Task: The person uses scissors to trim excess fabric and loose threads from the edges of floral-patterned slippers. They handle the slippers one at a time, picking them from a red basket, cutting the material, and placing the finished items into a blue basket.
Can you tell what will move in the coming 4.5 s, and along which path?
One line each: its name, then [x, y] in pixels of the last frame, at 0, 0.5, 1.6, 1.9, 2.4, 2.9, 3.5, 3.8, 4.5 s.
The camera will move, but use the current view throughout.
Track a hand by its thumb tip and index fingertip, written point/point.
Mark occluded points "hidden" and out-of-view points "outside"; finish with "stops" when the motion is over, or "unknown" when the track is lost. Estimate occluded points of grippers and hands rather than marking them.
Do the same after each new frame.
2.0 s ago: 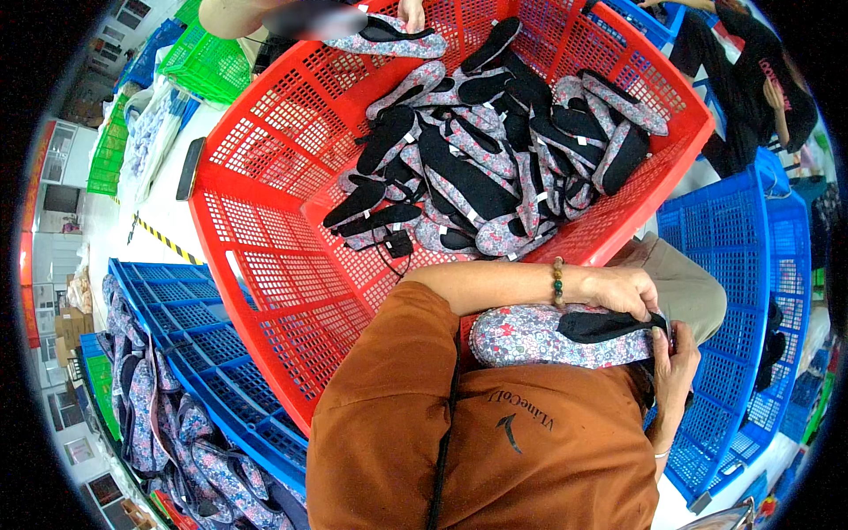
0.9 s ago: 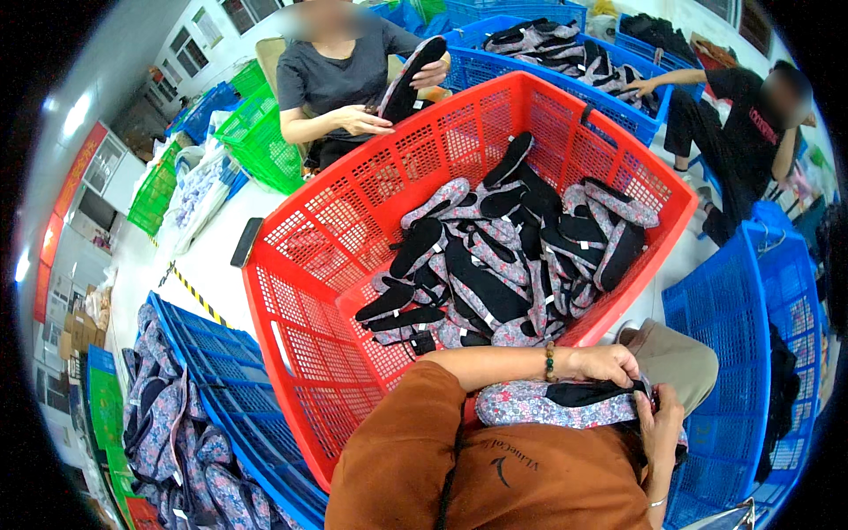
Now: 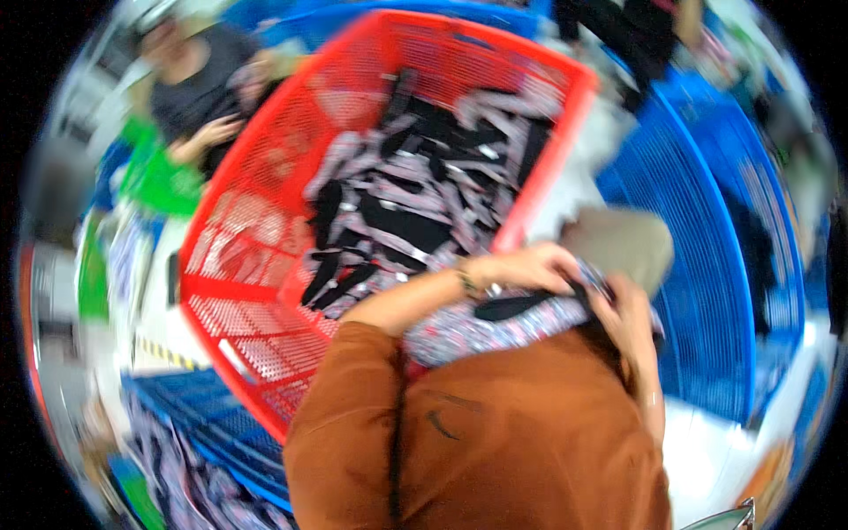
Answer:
floral slipper with black sole: [501, 325] [530, 309] [628, 232] [620, 227] [621, 224] [606, 209] [643, 264] [640, 275] [634, 256]
small thread scissors: [622, 285] [637, 288] [632, 283] [631, 282] hidden hidden [726, 232] [706, 248] [701, 257]
left hand: [567, 296]/[583, 285] [557, 289]/[561, 283] [577, 206]/[582, 208] [614, 258]/[613, 208] [606, 263]/[606, 222] [560, 280]/[539, 250] [525, 305]/[527, 279] [611, 315]/[627, 276] [608, 296]/[613, 283]
right hand: [592, 293]/[603, 292] [620, 291]/[623, 294] [636, 288]/[658, 253] [611, 294]/[636, 256] [629, 304]/[636, 294] [684, 279]/[695, 268] [698, 253]/[699, 242] [676, 267]/[687, 239] [700, 275]/[707, 275]

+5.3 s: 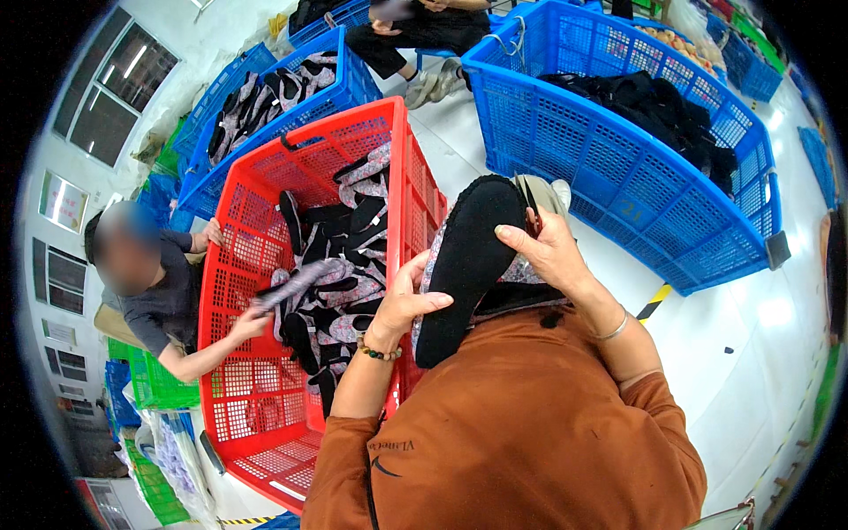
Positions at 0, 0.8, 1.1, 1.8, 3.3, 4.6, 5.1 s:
floral slipper with black sole: [466, 265] [465, 261] [464, 260] [462, 261] [427, 269] [434, 271] [434, 274]
small thread scissors: [529, 205] [497, 234] [503, 230] [503, 239] [505, 214] [505, 216] [511, 205]
left hand: [450, 298]/[455, 251] [465, 297]/[452, 258] [462, 296]/[451, 256] [459, 296]/[451, 256] [401, 277]/[433, 244] [409, 285]/[447, 240] [409, 286]/[448, 242]
right hand: [500, 231]/[497, 218] [498, 251]/[524, 242] [503, 253]/[530, 239] [506, 260]/[532, 246] [504, 232]/[520, 222] [503, 232]/[522, 227] [506, 225]/[525, 226]

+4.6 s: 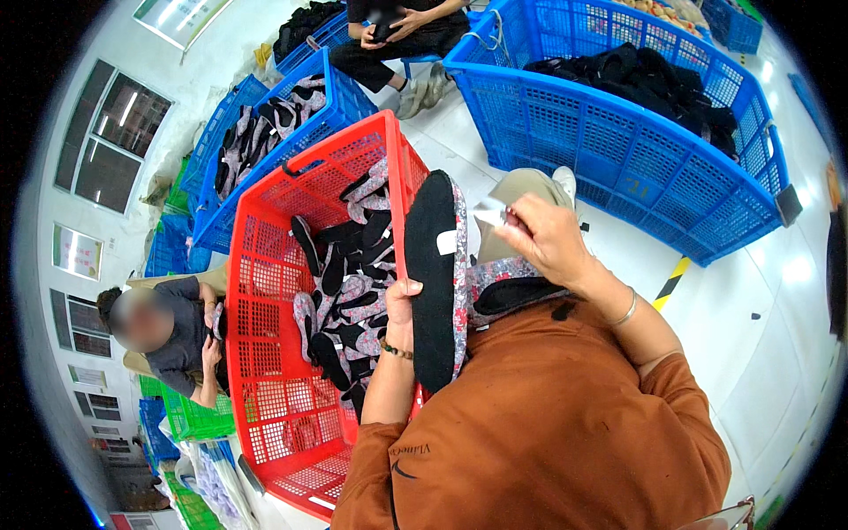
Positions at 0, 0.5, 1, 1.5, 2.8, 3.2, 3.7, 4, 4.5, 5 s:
floral slipper with black sole: [437, 278] [438, 280] [430, 273] [498, 276] hidden hidden hidden hidden hidden hidden
floral slipper with black sole: [513, 288] [513, 288] [513, 288] [513, 288] [500, 279] [492, 309] stops
small thread scissors: [497, 215] [500, 203] [503, 201] hidden hidden [531, 290] [530, 309] [532, 309] [530, 307] [546, 324]
left hand: [414, 294]/[447, 246] [414, 295]/[448, 248] [407, 264]/[431, 236] [496, 320]/[505, 298] [523, 282]/[525, 268] [495, 334]/[490, 319] [493, 325]/[489, 320] [498, 319]/[506, 315] [506, 314]/[506, 313] [511, 322]/[516, 317]
right hand: [495, 232]/[515, 223] [498, 224]/[518, 222] [506, 219]/[525, 224] [506, 257]/[518, 253] [552, 268]/[557, 274] [535, 314]/[551, 290] [538, 326]/[557, 298] [540, 325]/[560, 297] [539, 321]/[564, 299] [556, 332]/[581, 309]

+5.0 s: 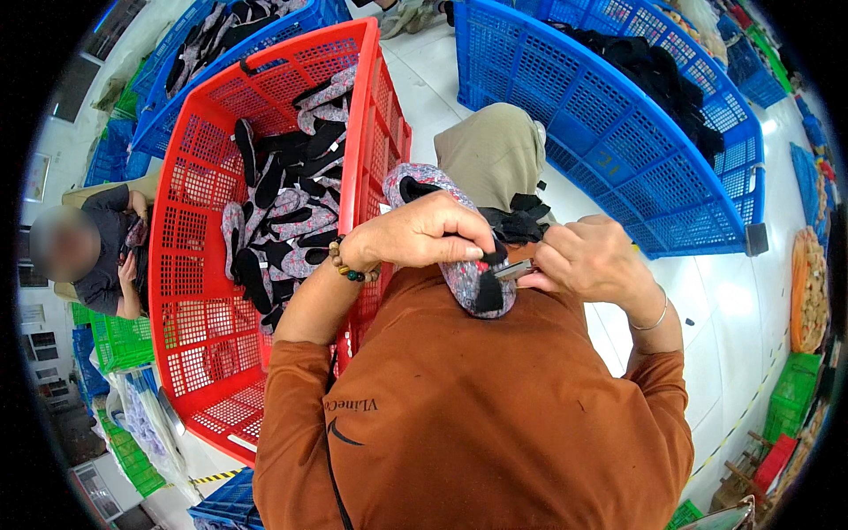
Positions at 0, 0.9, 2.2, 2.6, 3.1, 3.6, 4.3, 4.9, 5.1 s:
floral slipper with black sole: [453, 240] [479, 200] [443, 178] [448, 195] [428, 191] [435, 195] [442, 194] [450, 177] [460, 155]
small thread scissors: [515, 270] [529, 170] [529, 175] [512, 156] [546, 163] [547, 167] [564, 155] [497, 180] [499, 169]
left hand: [478, 259]/[481, 256] [435, 283]/[436, 286] [416, 216]/[431, 164] [420, 232]/[437, 179] [380, 221]/[430, 174] [389, 220]/[437, 182] [395, 214]/[438, 177] [454, 233]/[444, 181] [461, 238]/[468, 235]
right hand: [524, 282]/[558, 262] [519, 185]/[496, 178] [517, 185]/[533, 166] [541, 154]/[546, 149] [529, 179]/[562, 159] [536, 184]/[571, 164] [551, 160]/[565, 165] [477, 188]/[476, 188] [479, 181]/[475, 167]

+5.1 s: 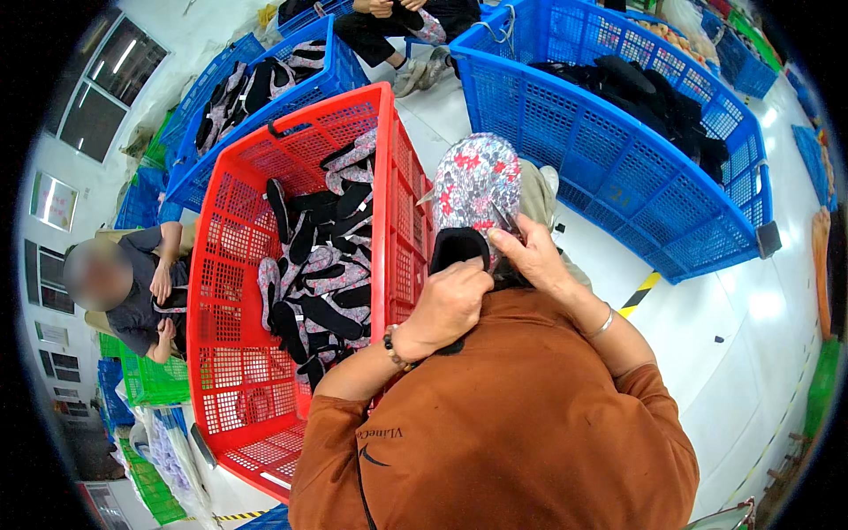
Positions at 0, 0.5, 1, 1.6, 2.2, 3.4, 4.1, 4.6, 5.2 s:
floral slipper with black sole: [473, 212] [489, 225] [478, 215] [466, 221] [458, 233] [465, 275] [457, 210] [437, 197] [426, 211]
small thread scissors: [507, 221] hidden hidden [453, 292] [499, 279] [507, 267] [520, 259] [514, 247] [515, 246]
left hand: [479, 285]/[485, 283] [445, 276]/[442, 261] [438, 266]/[441, 255] [445, 269]/[445, 251] [455, 295]/[453, 282] [477, 264]/[484, 269] [474, 291]/[483, 283] [468, 290]/[477, 282] [476, 296]/[485, 287]
right hand: [490, 234]/[487, 222] [497, 237]/[516, 206] [493, 230]/[510, 202] [464, 304]/[447, 278] [493, 295]/[502, 280] [514, 282]/[539, 270] [498, 271]/[526, 275] [502, 270]/[518, 278] [514, 282]/[499, 275]

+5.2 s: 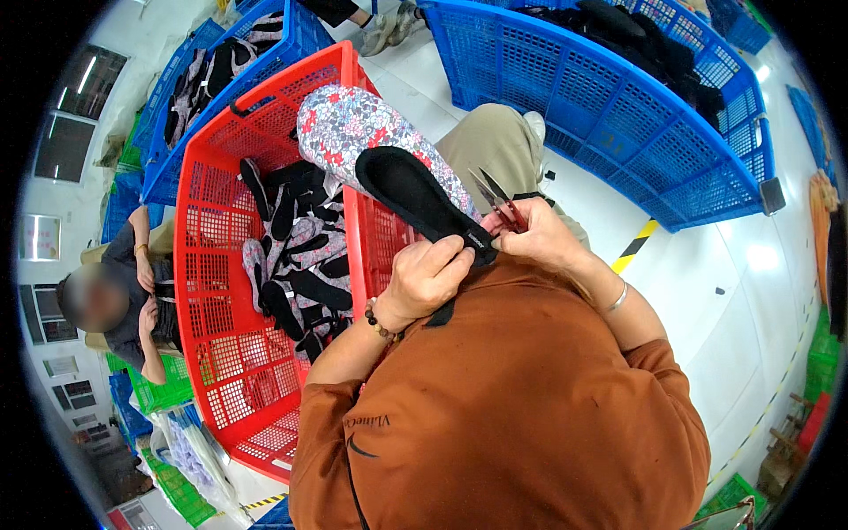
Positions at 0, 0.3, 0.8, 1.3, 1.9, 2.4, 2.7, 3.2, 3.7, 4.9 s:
floral slipper with black sole: [394, 172] [412, 204] [186, 85] hidden hidden hidden hidden hidden hidden hidden
small thread scissors: [500, 201] [506, 196] [521, 187] [515, 174] [518, 167] [519, 167] [520, 170] [522, 171] [519, 163] [507, 160]
floral slipper with black sole: hidden hidden hidden [342, 266] [368, 242] [408, 277] [405, 270] [367, 296] [397, 284] [400, 263]
left hand: [460, 261]/[469, 251] [466, 285]/[452, 265] [211, 78]/[196, 80] [339, 276]/[341, 283] [369, 254]/[371, 249] [401, 274]/[387, 264] [409, 278]/[383, 263] [370, 297]/[378, 294] [395, 288]/[406, 290] [397, 269]/[407, 267]
right hand: [501, 242]/[484, 235] [505, 231]/[489, 230] [510, 210]/[502, 215] [502, 184]/[515, 206] [510, 183]/[523, 203] [507, 181]/[523, 203] [508, 182]/[523, 203] [508, 180]/[524, 208] [508, 176]/[522, 203] [500, 176]/[512, 200]

